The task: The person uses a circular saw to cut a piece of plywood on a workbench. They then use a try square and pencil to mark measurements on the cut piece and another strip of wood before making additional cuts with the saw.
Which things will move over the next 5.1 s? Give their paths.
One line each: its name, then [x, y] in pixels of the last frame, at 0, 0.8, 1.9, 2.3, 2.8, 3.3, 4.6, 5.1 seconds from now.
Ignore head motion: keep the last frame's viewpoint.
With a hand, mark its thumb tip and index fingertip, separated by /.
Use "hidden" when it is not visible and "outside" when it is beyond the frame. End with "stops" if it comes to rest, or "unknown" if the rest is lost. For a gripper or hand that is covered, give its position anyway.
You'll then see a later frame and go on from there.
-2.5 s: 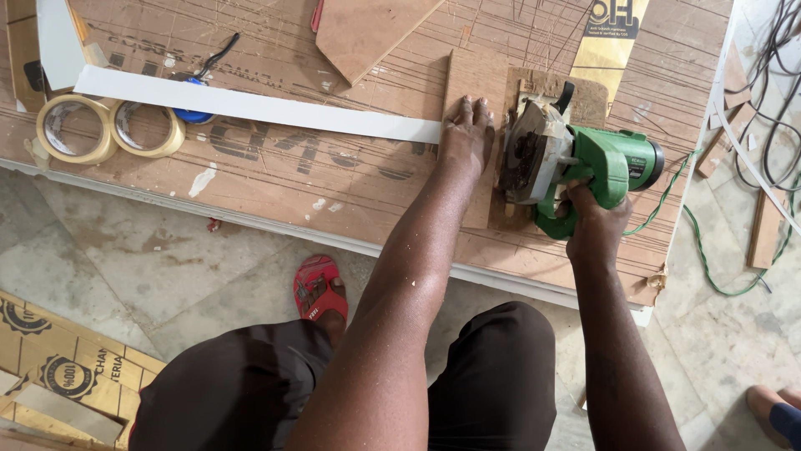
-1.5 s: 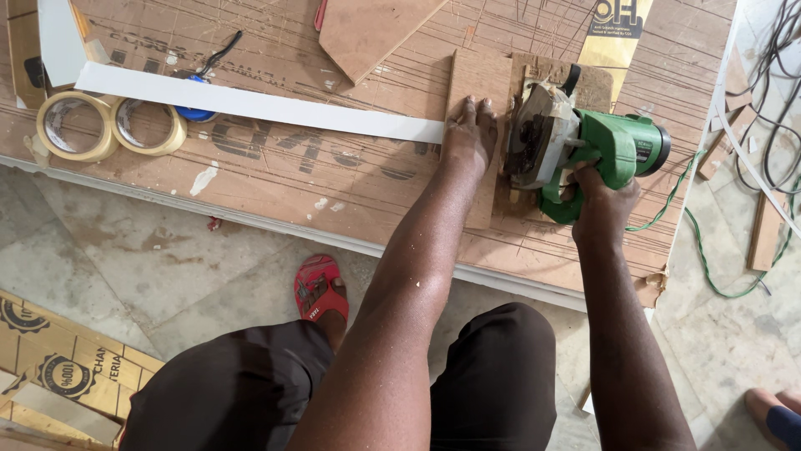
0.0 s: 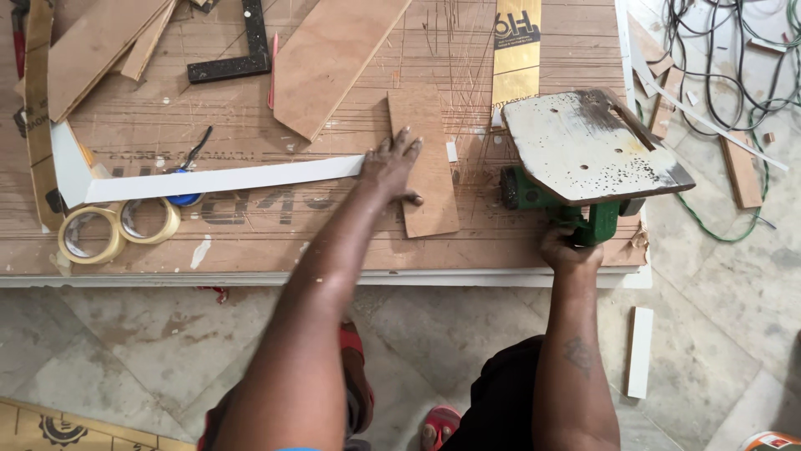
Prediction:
short rectangular plywood block: [423, 163] [456, 154] [456, 141] [449, 151] [453, 150] [455, 144] stops
long white laminate strip: [257, 178] [233, 160] hidden hidden hidden hidden hidden hidden
long white laminate strip: hidden hidden hidden hidden hidden [217, 4] [181, 55] [187, 68]
left hand: [420, 205]/[416, 133] [283, 144]/[286, 139] [199, 109]/[139, 60] [149, 76]/[186, 85] [239, 60]/[273, 81] [282, 65]/[283, 43] [275, 53]/[286, 27] [281, 57]/[285, 31]
right hand: [589, 209]/[580, 201] [440, 200]/[458, 184] [287, 32]/[302, 33] [415, 213]/[436, 186] [423, 217]/[445, 190] [429, 216]/[446, 192] stops

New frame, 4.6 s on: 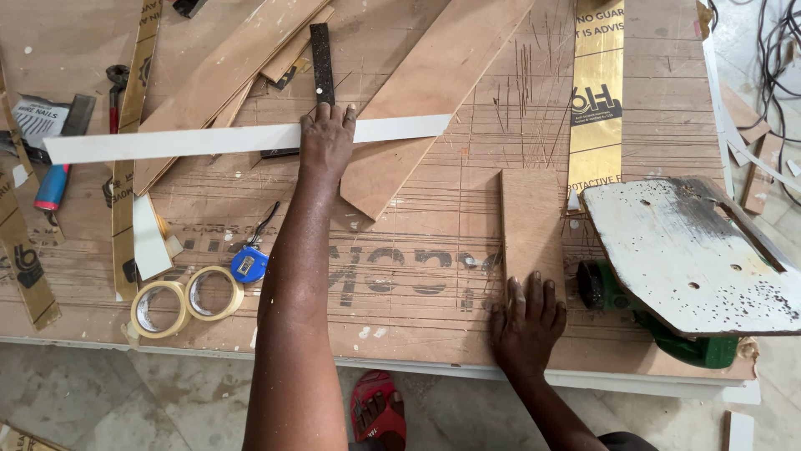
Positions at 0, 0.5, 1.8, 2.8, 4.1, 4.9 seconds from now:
short rectangular plywood block: [532, 238] [535, 239] [504, 280] [507, 256] [492, 250] [487, 255]
long white laminate strip: [250, 138] [255, 152] [357, 264] [365, 268] [362, 260] [353, 260]
left hand: [339, 130]/[351, 104] [344, 135]/[350, 109] [435, 272]/[441, 239] [483, 298]/[484, 226] [487, 303]/[480, 219] [482, 306]/[475, 213]
right hand: [499, 307]/[516, 280] [499, 305]/[516, 279] [482, 354]/[515, 329] [466, 339]/[512, 293] [604, 351]/[592, 338] [517, 325]/[517, 315]

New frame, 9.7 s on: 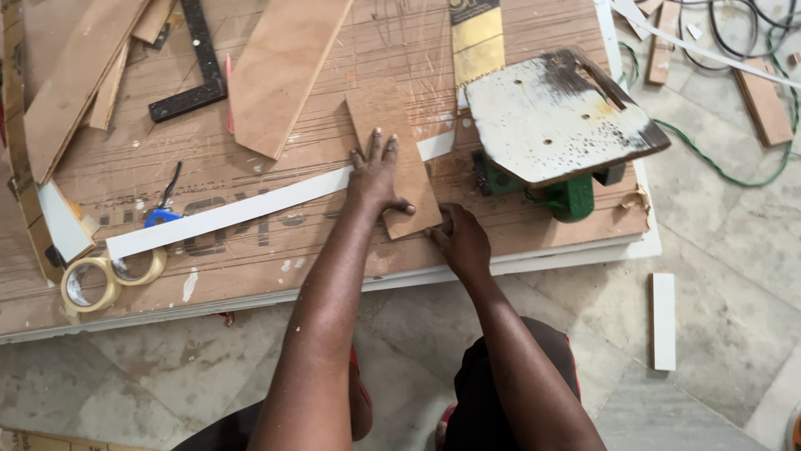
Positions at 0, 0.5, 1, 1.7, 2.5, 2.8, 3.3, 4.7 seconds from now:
green circular saw: [561, 133] [561, 133] [556, 128] [487, 148] [438, 151] [428, 135] [423, 113] [431, 125]
short rectangular plywood block: [393, 159] [389, 160] [388, 161] [381, 160] [385, 153] stops
long white laminate strip: [283, 198] [284, 204] [282, 200] [274, 203] [266, 204] stops
left hand: [413, 215]/[391, 131] [409, 215]/[387, 131] [408, 214]/[388, 132] [403, 215]/[385, 132] [393, 199]/[384, 128] [403, 206]/[383, 128] [399, 206]/[383, 128] [397, 204]/[381, 128]
right hand: [427, 232]/[442, 209] [453, 219]/[458, 208] [578, 177]/[566, 169] [523, 158]/[534, 123] [470, 179]/[483, 159] [463, 157]/[474, 134] [453, 129]/[463, 101] [467, 151]/[470, 123]

